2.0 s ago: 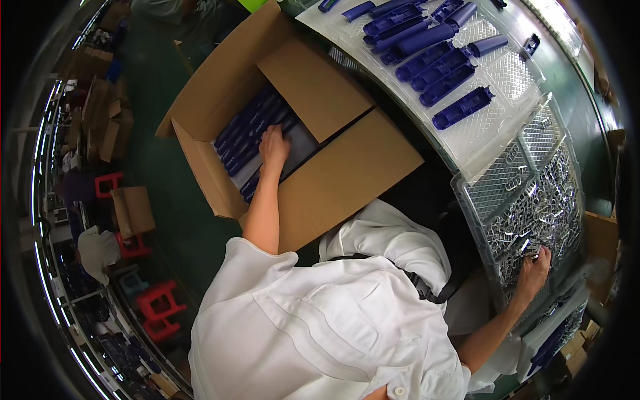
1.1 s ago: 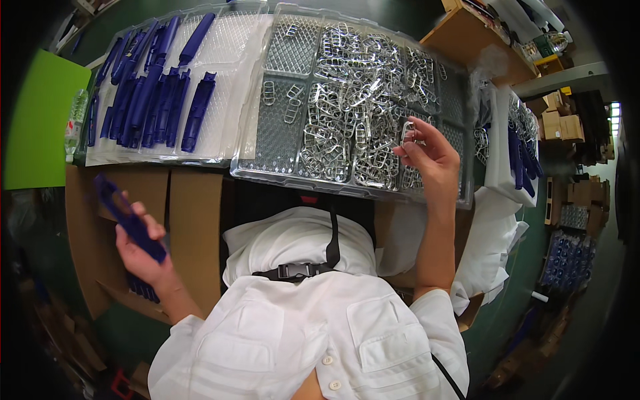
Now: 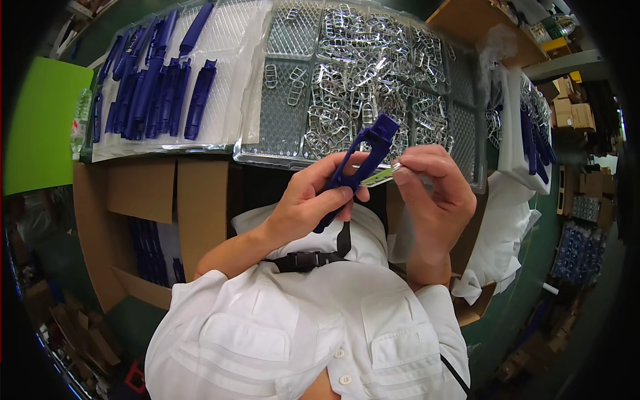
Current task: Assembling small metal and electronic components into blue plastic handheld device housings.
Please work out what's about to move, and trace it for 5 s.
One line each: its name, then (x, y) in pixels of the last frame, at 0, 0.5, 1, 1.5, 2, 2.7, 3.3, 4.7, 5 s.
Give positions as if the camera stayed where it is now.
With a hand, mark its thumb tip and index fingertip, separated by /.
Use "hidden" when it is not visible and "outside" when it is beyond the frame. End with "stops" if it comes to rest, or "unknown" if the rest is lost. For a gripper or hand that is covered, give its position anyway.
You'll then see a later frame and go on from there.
blue plastic housing: (358, 168) (360, 164) (361, 163) (356, 155) (368, 175) outside hidden hidden hidden
small chrome button frame: (380, 176) (356, 171) (355, 176) (369, 175) (383, 175) hidden hidden hidden hidden
left hand: (349, 190)/(362, 154) (346, 193)/(363, 160) (355, 189)/(365, 175) (353, 164)/(355, 175) (341, 198)/(351, 155) outside (124, 220)/(115, 215) (154, 236)/(144, 235) (123, 248)/(124, 235)
right hand: (397, 172)/(407, 156) (374, 162)/(382, 158) (371, 160)/(383, 130) (362, 151)/(371, 131) (397, 163)/(422, 156) (424, 154)/(432, 144) (371, 123)/(380, 115) (422, 112)/(417, 110) (432, 117)/(430, 113)

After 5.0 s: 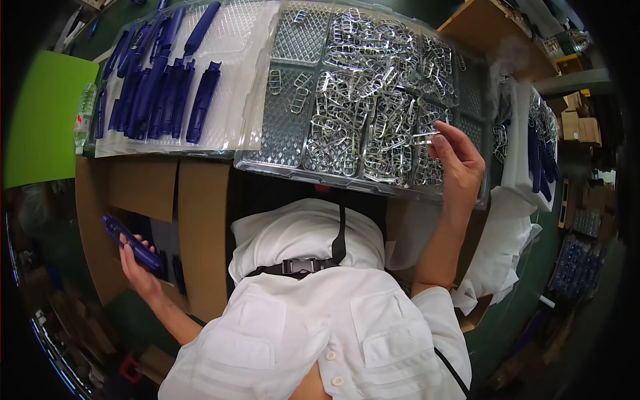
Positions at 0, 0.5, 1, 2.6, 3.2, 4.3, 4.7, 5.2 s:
blue plastic housing: (133, 244) (344, 189) (357, 183) (357, 177) outside outside outside hidden
small chrome button frame: (425, 138) (353, 191) (337, 196) (379, 171) hidden hidden hidden hidden
blue plastic housing: hidden hidden hidden hidden hidden (144, 219) (139, 229) (318, 189)
small chrome button frame: hidden hidden hidden hidden hidden (446, 129) (446, 137) (333, 187)
left hand: (124, 244)/(126, 230) (319, 206)/(347, 182) (322, 212)/(342, 190) (329, 187)/(339, 151) outside (148, 220)/(138, 218) (114, 237)/(119, 223) (278, 186)/(314, 179)
right hand: (438, 134)/(437, 129) (373, 189)/(379, 177) (357, 187)/(363, 184) (403, 167)/(422, 148) (429, 173)/(437, 158) (453, 122)/(452, 107) (456, 142)/(456, 131) (356, 180)/(356, 168)

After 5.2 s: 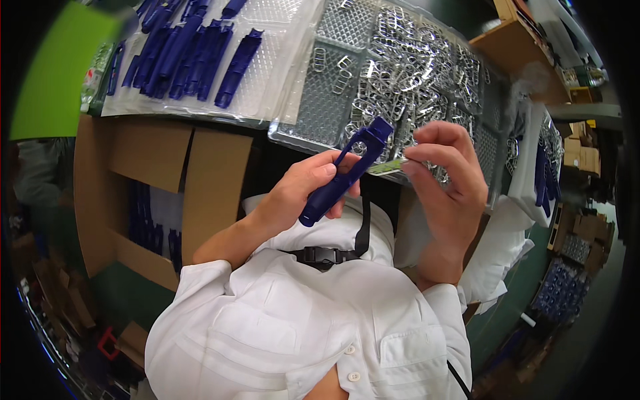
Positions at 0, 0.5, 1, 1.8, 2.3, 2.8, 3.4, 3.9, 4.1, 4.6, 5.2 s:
blue plastic housing: (346, 172) (364, 184) (380, 170) (393, 171) (394, 173) hidden hidden outside outside hidden hidden
small chrome button frame: (388, 166) (374, 178) (380, 175) (405, 174) (421, 174) hidden hidden hidden hidden hidden hidden
blue plastic housing: hidden hidden hidden hidden hidden hidden hidden hidden hidden (135, 193) (333, 165)
small chrome button frame: hidden hidden hidden hidden hidden hidden hidden hidden hidden (441, 142) (413, 172)
left hand: (326, 159)/(355, 159) (351, 177)/(379, 172) (372, 179)/(370, 183) (367, 183)/(374, 158) (368, 179)/(386, 143) outside (147, 174)/(140, 168) (126, 256)/(119, 257) (145, 202)/(139, 198) (135, 200)/(127, 200) (311, 148)/(338, 149)
right hand: (410, 163)/(415, 151) (393, 168)/(397, 162) (395, 163)/(407, 143) (409, 165)/(424, 152) (425, 169)/(446, 148) (443, 157)/(453, 144) (431, 150)/(431, 137) (455, 131)/(456, 116) (463, 138)/(465, 124) (454, 140)/(451, 133) (430, 165)/(437, 152)

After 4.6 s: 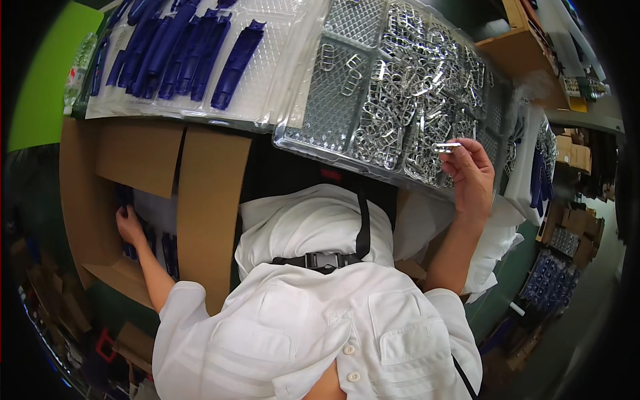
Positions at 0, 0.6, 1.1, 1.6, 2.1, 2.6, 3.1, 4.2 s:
blue plastic housing: (124, 200) (326, 161) (370, 169) (366, 176) (376, 170) (381, 167) (384, 186) (394, 175)
small chrome button frame: (447, 147) (427, 184) (402, 182) (389, 184) (393, 185) (410, 188) (430, 191) (443, 184)
left hand: (125, 208)/(116, 209) (324, 160)/(349, 158) (370, 198)/(390, 164) (363, 200)/(386, 168) (393, 185)/(393, 180) (397, 187)/(397, 172) (390, 203)/(410, 167) (431, 202)/(422, 183)
right hand: (461, 146)/(458, 138) (447, 180)/(456, 169) (425, 177)/(429, 173) (411, 173)/(419, 171) (404, 175)/(409, 163) (414, 172)/(424, 155) (436, 187)/(447, 165) (468, 184)/(462, 143)

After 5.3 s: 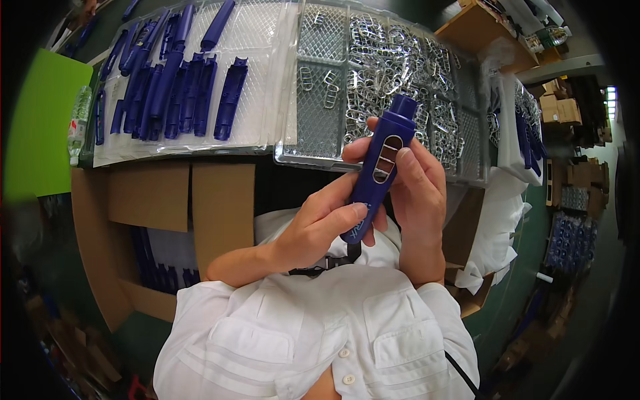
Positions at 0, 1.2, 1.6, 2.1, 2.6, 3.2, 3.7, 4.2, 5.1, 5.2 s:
blue plastic housing: (380, 168) outside outside outside outside hidden hidden hidden hidden hidden
small chrome button frame: (387, 159) outside hidden hidden hidden hidden hidden hidden hidden hidden
blue plastic housing: hidden hidden hidden hidden hidden (124, 238) (176, 199) (379, 189) (381, 178) (384, 175)
small chrome button frame: hidden hidden hidden hidden hidden (435, 126) (429, 137) (411, 178) (391, 179) (392, 178)
left hand: (363, 205)/(381, 189) outside (132, 210)/(124, 203) (162, 297)/(157, 302) (148, 247)/(143, 241) (127, 241)/(120, 245) (179, 199)/(196, 180) (380, 186)/(398, 178) (387, 192)/(390, 182) (388, 185)/(386, 187)
right hand: (408, 147)/(375, 121) (447, 153)/(446, 135) (425, 133)/(425, 120) (433, 115)/(432, 107) (442, 119)/(437, 106) (441, 124)/(438, 112) (442, 137)/(440, 128) (428, 167)/(430, 161) (400, 166)/(404, 152) (400, 167)/(404, 155)

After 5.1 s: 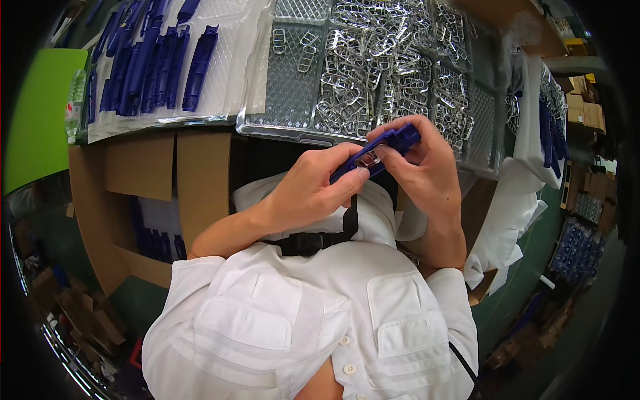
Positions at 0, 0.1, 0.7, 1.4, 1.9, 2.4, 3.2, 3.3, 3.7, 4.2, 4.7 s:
blue plastic housing: (372, 155) (376, 152) (385, 159) (380, 161) (370, 71) outside outside outside hidden hidden hidden
small chrome button frame: (368, 160) (371, 158) (391, 154) (414, 150) (409, 46) hidden hidden hidden hidden hidden hidden
blue plastic housing: hidden hidden hidden hidden hidden hidden (139, 196) (138, 195) (128, 216) (162, 156) (368, 144)
small chrome button frame: hidden hidden hidden hidden hidden hidden (424, 58) (425, 60) (442, 96) (447, 107) (409, 155)
left hand: (362, 174)/(368, 163) (365, 166)/(365, 169) (365, 168)/(375, 148) (379, 178)/(391, 127) (381, 66)/(380, 25) outside (139, 200)/(132, 196) (139, 200)/(133, 196) (122, 209)/(125, 213) (135, 158)/(164, 121) (371, 182)/(368, 140)
right hand: (381, 145)/(388, 128) (382, 146)/(388, 131) (407, 150)/(425, 133) (430, 141)/(446, 121) (453, 131)/(465, 116) (449, 132)/(453, 119) (431, 63)/(431, 61) (434, 66)/(434, 63) (451, 97)/(448, 87) (462, 103)/(460, 90) (423, 150)/(434, 137)

